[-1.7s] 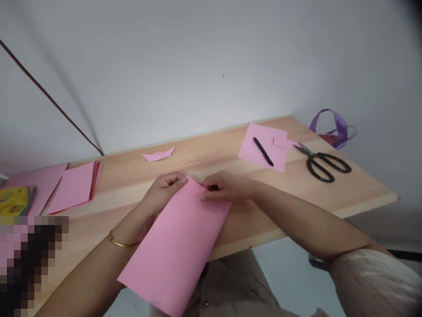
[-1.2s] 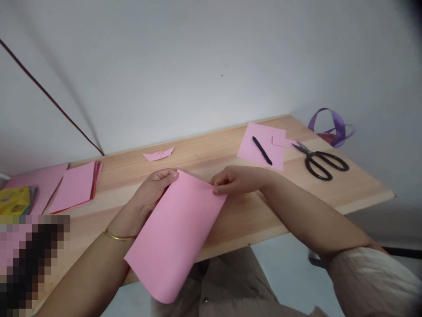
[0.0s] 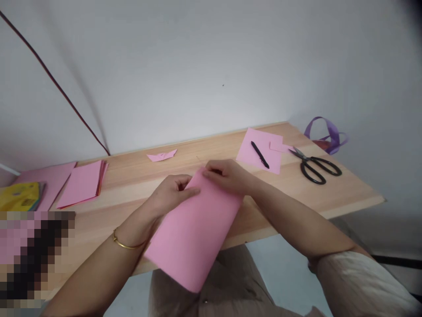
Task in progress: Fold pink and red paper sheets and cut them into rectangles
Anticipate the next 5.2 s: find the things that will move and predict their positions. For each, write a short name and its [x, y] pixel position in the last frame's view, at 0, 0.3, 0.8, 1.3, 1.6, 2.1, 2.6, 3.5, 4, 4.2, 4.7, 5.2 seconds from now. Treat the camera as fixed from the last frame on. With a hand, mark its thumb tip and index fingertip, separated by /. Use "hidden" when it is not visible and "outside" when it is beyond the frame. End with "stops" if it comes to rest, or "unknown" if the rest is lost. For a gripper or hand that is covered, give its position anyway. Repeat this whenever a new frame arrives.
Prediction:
large pink paper sheet: [194, 229] [199, 190] [198, 167] [197, 166] [197, 168] [196, 170] [194, 168] [195, 187] stops
left hand: [200, 188]/[199, 191] [183, 192]/[184, 174] [170, 173]/[155, 167] [161, 164]/[164, 169] [161, 165]/[162, 170] [159, 165]/[154, 171] [158, 164]/[151, 171] [166, 175]/[167, 167] [181, 183]/[183, 181] [189, 198]/[189, 182] [190, 207]/[189, 185] [184, 206]/[184, 185]
right hand: [206, 172]/[216, 179] [219, 153]/[225, 159] [228, 142]/[229, 150] [227, 144]/[228, 152] [226, 145]/[229, 154] [226, 144]/[230, 154] [225, 145]/[229, 154] [216, 167]/[210, 159] [210, 175]/[207, 172] [200, 185]/[206, 171] [212, 187]/[214, 165] [212, 236]/[217, 200]

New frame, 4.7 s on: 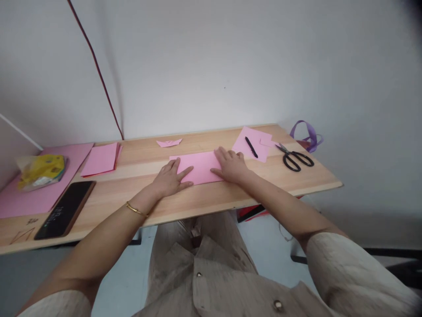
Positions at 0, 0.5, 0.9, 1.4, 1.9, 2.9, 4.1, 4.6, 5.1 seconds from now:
large pink paper sheet: [197, 168] [197, 167] [196, 169] [195, 163] [190, 147] [191, 167] stops
left hand: [191, 183]/[192, 167] [187, 182]/[187, 167] [167, 181]/[169, 172] [205, 167]/[204, 169] [173, 147]/[172, 140] [175, 155]/[174, 157] [196, 183]/[201, 167] stops
right hand: [211, 169]/[214, 152] [209, 202]/[214, 178] [228, 182]/[226, 183] [218, 162]/[215, 160] [205, 147]/[206, 149] [213, 152]/[215, 154] [207, 162]/[203, 163] [199, 181]/[201, 181] [222, 181]/[223, 182]

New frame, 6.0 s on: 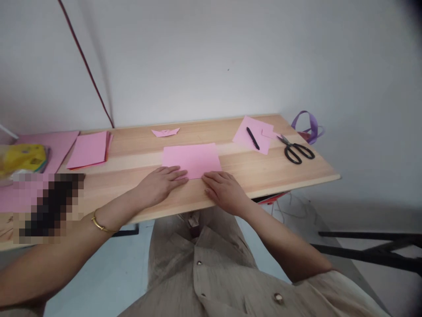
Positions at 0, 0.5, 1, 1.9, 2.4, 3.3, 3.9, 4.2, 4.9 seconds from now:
large pink paper sheet: [191, 162] [191, 164] [191, 163] [173, 172] [174, 173] [173, 172] [173, 172] [185, 174] [205, 173]
black scissors: [295, 150] [295, 150] [295, 150] [295, 150] [290, 146] [233, 157] [238, 158] [251, 161] [233, 171]
left hand: [172, 184]/[188, 181] [156, 189]/[169, 182] [156, 190]/[169, 182] [142, 195]/[147, 195] [187, 155]/[186, 151] [191, 162]/[187, 155] [192, 160]/[192, 153] [204, 160]/[203, 154] [218, 157]/[222, 155]
right hand: [206, 189]/[201, 178] [192, 187]/[190, 180] [197, 189]/[196, 182] [271, 153]/[272, 153] [281, 147]/[287, 147] [232, 165]/[223, 159] [240, 166]/[228, 160] [253, 168]/[241, 161] [233, 181]/[228, 179]

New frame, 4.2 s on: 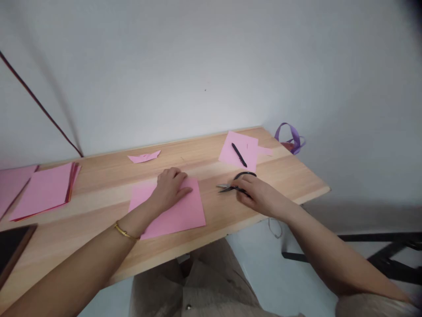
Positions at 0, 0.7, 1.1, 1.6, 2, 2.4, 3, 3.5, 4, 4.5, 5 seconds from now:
large pink paper sheet: [167, 208] [191, 204] [191, 207] [138, 226] [64, 245] [77, 236] [77, 236] [77, 236] [77, 236] [70, 243] [57, 251]
small pink paper sheet: [239, 151] [239, 151] [239, 151] [239, 151] [242, 147] [224, 160] [212, 173] [190, 221] [190, 230] stops
black scissors: [239, 184] [223, 199] [239, 193] [262, 179] [239, 152] [225, 172] [245, 154] [238, 168] [237, 178] stops
black pen: [239, 155] [239, 155] [239, 155] [239, 155] [236, 159] [232, 163] [238, 161] [242, 159] stops
black smartphone: [11, 248] [11, 248] [11, 248] [11, 248] [11, 248] [11, 248] [11, 248] [11, 248] outside outside outside
left hand: [190, 186]/[188, 178] [205, 181]/[208, 178] [209, 187]/[209, 180] [157, 197]/[160, 185] [92, 206]/[101, 197] [169, 180]/[173, 171] [211, 221]/[209, 193] [170, 266]/[184, 246] [23, 272]/outside outside outside
right hand: [243, 192]/[230, 185] [223, 212]/[217, 208] [241, 203]/[233, 201] [260, 186]/[251, 181] [238, 165]/[228, 151] [228, 179]/[216, 167] [243, 158]/[237, 152] [232, 174]/[227, 166] [208, 201]/[199, 192] [131, 236]/[111, 229] [106, 252]/[98, 241]

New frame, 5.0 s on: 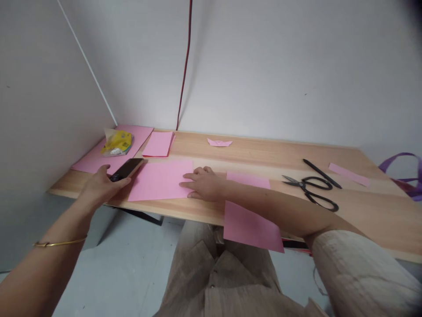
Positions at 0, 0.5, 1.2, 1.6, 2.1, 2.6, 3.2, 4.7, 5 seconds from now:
large pink paper sheet: [163, 180] [151, 184] [157, 183] stops
small pink paper sheet: [252, 212] [252, 212] [251, 207] [254, 204] [252, 201] [255, 213] [260, 252] [256, 258] [255, 260]
black smartphone: [127, 171] [132, 171] [131, 179] stops
left hand: [131, 177]/[107, 167] [140, 181]/[118, 168] [211, 225]/[229, 205] [231, 223]/[238, 223] [235, 205]/[232, 199] [235, 224]/[232, 220] unknown
right hand: [188, 195]/[181, 186] [166, 201]/[160, 191] [286, 261]/[264, 215] [283, 224]/[281, 233] [276, 202]/[279, 213] [280, 214]/[281, 225] [303, 260]/[301, 267] [292, 249]/[284, 253] [290, 249]/[280, 251]

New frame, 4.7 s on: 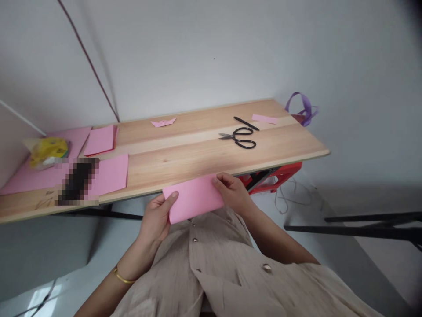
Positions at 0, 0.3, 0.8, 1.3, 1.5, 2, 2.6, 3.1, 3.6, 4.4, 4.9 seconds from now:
small pink paper sheet: [194, 197] [193, 198] [192, 200] [192, 197] [192, 197] [189, 188] [187, 157] stops
left hand: [179, 194]/[180, 191] [174, 193]/[176, 191] [172, 193]/[173, 195] [172, 192]/[173, 194] [173, 193]/[174, 192] [170, 182]/[168, 189] [172, 151]/[169, 158] [180, 152]/[185, 149] [182, 155]/[191, 153] [179, 166]/[189, 166] [178, 166]/[190, 166]
right hand: [214, 180]/[214, 187] [213, 181]/[212, 187] [212, 183]/[213, 189] [213, 182]/[214, 188] [213, 181]/[213, 187] [211, 173]/[211, 179] [201, 146]/[202, 148] [200, 147]/[196, 146] [201, 148]/[196, 147] [197, 159]/[192, 158] [207, 169]/[204, 168]

